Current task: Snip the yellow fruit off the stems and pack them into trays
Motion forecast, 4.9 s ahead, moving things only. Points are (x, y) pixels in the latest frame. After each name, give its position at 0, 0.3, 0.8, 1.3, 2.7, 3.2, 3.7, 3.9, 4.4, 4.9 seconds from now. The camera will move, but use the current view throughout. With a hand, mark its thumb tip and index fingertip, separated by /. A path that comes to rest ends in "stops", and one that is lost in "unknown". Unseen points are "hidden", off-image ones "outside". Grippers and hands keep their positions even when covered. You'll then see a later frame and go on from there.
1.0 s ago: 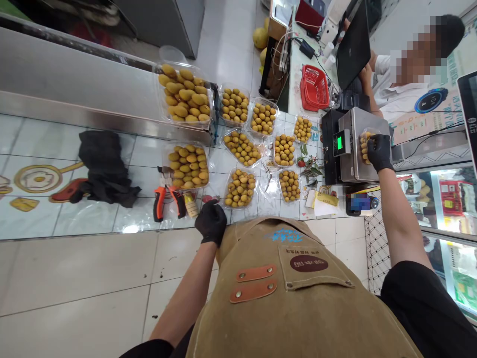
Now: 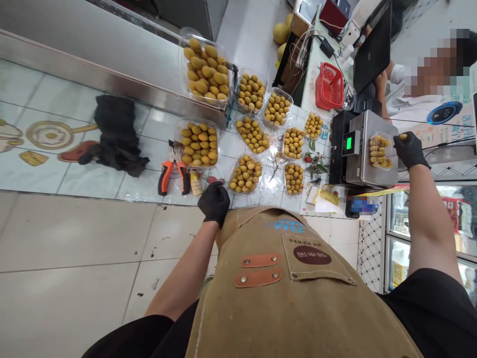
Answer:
small yellow fruit: (403, 137) (390, 132) (264, 175) (240, 166) hidden hidden hidden hidden hidden hidden
right hand: (395, 138)/(396, 140) (378, 133)/(380, 140) (251, 174)/(263, 180) (241, 159)/(237, 162) (398, 136)/(398, 129) (357, 135)/(358, 129) (260, 165)/(258, 159) (338, 149)/(335, 141) (388, 162)/(386, 158) (387, 149)/(386, 146)

